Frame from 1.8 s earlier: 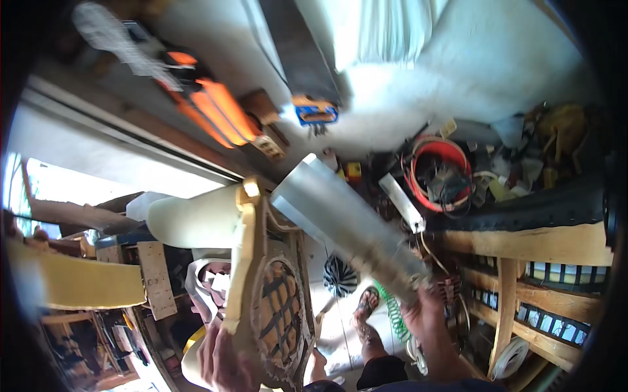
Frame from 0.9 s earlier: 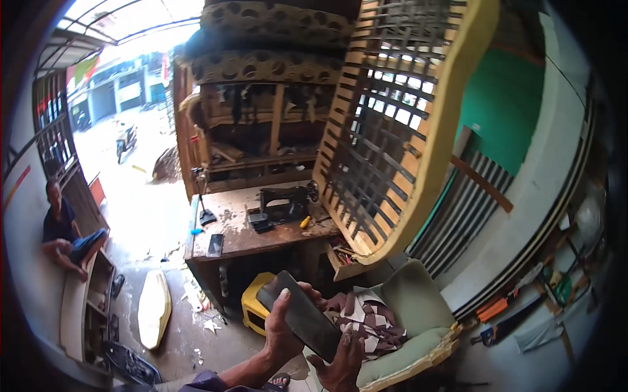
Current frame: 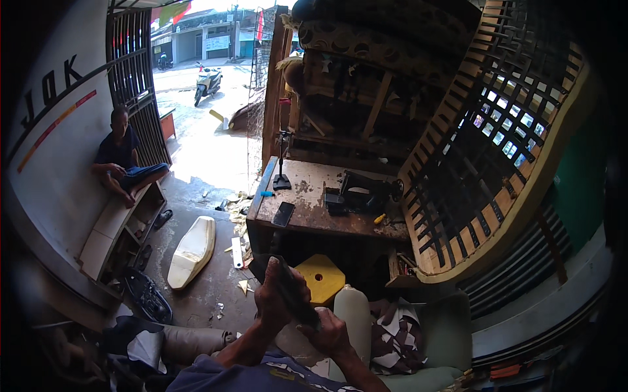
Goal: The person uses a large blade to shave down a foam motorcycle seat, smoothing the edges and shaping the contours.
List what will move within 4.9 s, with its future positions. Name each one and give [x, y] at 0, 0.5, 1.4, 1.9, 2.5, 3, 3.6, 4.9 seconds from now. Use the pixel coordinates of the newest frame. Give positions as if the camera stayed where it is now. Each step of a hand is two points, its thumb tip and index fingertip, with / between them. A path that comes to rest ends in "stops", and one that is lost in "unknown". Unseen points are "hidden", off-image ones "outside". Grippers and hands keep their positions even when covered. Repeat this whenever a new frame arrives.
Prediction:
large wide metal blade: [285, 289] [215, 211] [141, 224] [201, 232] [152, 261] [175, 246] [170, 243] [187, 236]
black and grey vinyl scraps: [140, 350] [140, 350] [140, 350] [140, 350] [96, 383] outside outside outside
left hand: [262, 259]/[295, 279] [196, 189]/[220, 193] [111, 219]/[125, 214] [168, 362]/[163, 379] unknown
right hand: [294, 327]/[314, 312] [223, 250]/[243, 232] [167, 234]/[161, 225] [203, 234]/[217, 228] [153, 256]/[166, 252] [177, 245]/[189, 235] [169, 239]/[181, 233] [191, 230]/[201, 232]

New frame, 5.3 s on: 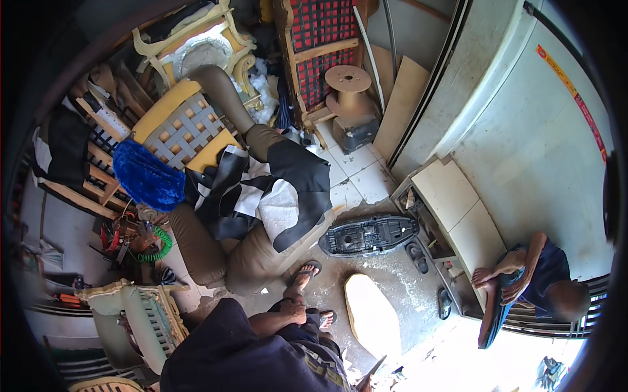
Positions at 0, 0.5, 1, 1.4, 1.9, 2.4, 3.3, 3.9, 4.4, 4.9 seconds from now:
large wide metal blade: hidden hidden hidden hidden hidden [351, 297] [338, 353] [363, 333] [372, 327] [397, 309]
large black vinyl sheet: hidden hidden [204, 38] [204, 38] [230, 63] [259, 174] [302, 203] stops
left hand: [303, 311]/[299, 306] [303, 287]/[305, 284] [269, 160]/[267, 159] [265, 136]/[260, 138] [267, 102]/[264, 104] [234, 199]/[227, 195] [285, 308]/[286, 305] [351, 297]/[356, 292] [372, 314]/[382, 307] [378, 308]/[388, 299]

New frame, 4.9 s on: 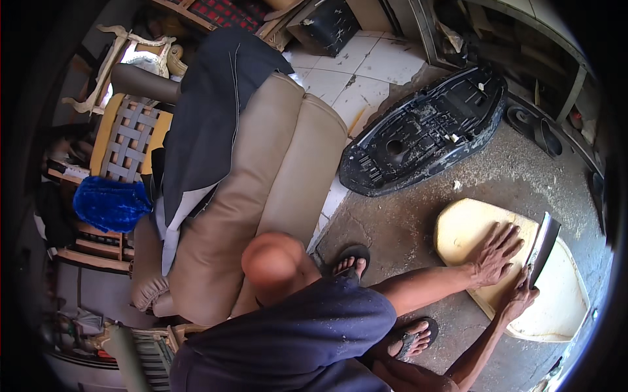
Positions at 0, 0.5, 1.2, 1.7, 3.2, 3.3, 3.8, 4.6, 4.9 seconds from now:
large wide metal blade: [540, 251] [502, 290] [505, 267] [484, 301] [495, 286] [503, 284] [529, 240] [517, 233] [518, 241]
left hand: [509, 267]/[521, 238] [477, 287]/[489, 259] [471, 286]/[489, 257] [466, 280]/[484, 253] [467, 277]/[485, 251] [470, 282]/[489, 255] stops
right hand: [524, 275]/[527, 272] [477, 316]/[484, 312] [484, 296]/[492, 290] [456, 324]/[470, 316] [473, 311]/[482, 306] [480, 310]/[488, 308] [515, 258]/[520, 263] [500, 260]/[502, 263] [501, 265]/[503, 269]

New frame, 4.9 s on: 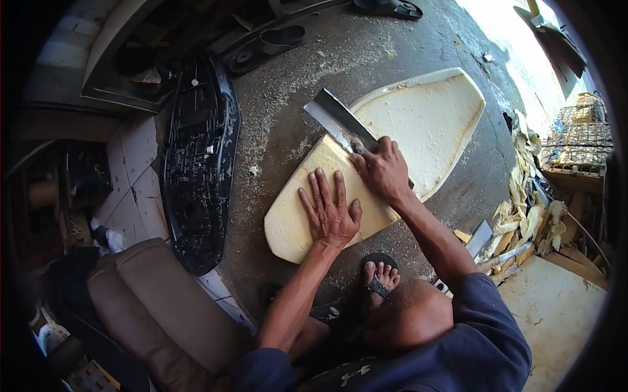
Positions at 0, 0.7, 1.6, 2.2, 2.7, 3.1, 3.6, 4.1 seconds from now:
large wide metal blade: [344, 127] [379, 150] [376, 108] [426, 158] [375, 154] [368, 157] [391, 227] [388, 147]
left hand: [354, 200]/[337, 171] [351, 198]/[333, 171] [356, 199]/[340, 171] [343, 191]/[330, 161] [335, 189]/[325, 158] stops
right hand: [356, 160]/[364, 157] [387, 183]/[392, 174] [383, 141]/[390, 132] [417, 201]/[423, 184] [398, 216]/[387, 191] [395, 225]/[384, 200] [399, 258]/[391, 241] [407, 214]/[399, 190]

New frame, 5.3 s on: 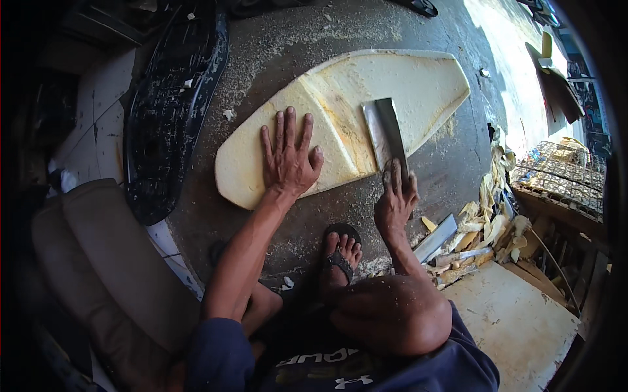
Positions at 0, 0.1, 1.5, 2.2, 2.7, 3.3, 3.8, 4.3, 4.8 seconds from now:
large wide metal blade: [387, 140] [375, 168] [332, 123] [319, 101] [331, 85] [325, 78] [323, 93] [395, 62] [440, 125]
cream foam motorcycle seat: [339, 123] [339, 123] [357, 137] [352, 138] [349, 140] [350, 141] [349, 143] [351, 142] [360, 142]
left hand: [315, 149]/[309, 114] [314, 152]/[309, 118] [282, 138]/[271, 142] [287, 140]/[275, 143] [285, 138]/[274, 140] [292, 141]/[279, 143] [295, 138]/[279, 133] [295, 131]/[275, 135] [307, 168]/[305, 170]
right hand: [393, 191]/[391, 165] [380, 211]/[377, 187] [338, 160]/[342, 144] [335, 125]/[334, 120] [340, 123]/[342, 121] [349, 114]/[351, 108] [350, 120]/[350, 113] [386, 105]/[386, 97] [414, 154]/[424, 144]

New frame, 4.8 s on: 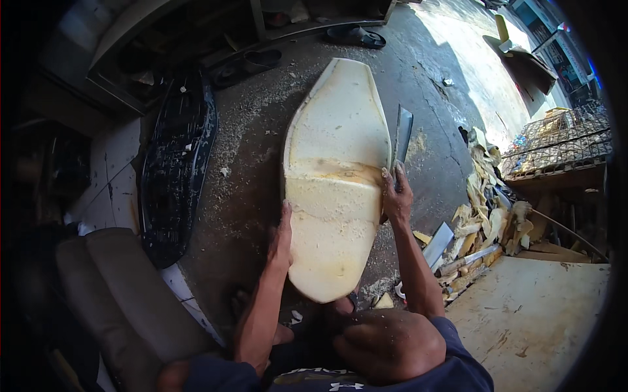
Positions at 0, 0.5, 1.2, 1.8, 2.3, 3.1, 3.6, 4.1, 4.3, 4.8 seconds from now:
large wide metal blade: [401, 142] [427, 207] [322, 185] [314, 161] [312, 162] [349, 201] [322, 141] [352, 198] [331, 138] [338, 187]
cream foam motorcycle seat: [336, 177] [323, 175] [317, 176] stops
left hand: [290, 206]/[294, 212] [299, 211]/[290, 212] [273, 184]/[258, 162] [281, 181]/[264, 160] [280, 182]/[263, 161] [281, 183]/[265, 162] [281, 183]/[265, 160] [277, 186]/[262, 164] [279, 185]/[264, 162] [276, 188]/[260, 166]
right hand: [384, 175]/[394, 164] [425, 216]/[420, 213] [330, 236]/[332, 216] [325, 208]/[322, 201] [334, 210]/[331, 201] [347, 234]/[347, 229] [334, 186]/[337, 184] [353, 228]/[354, 221] [341, 184]/[344, 181] [340, 217]/[341, 208]

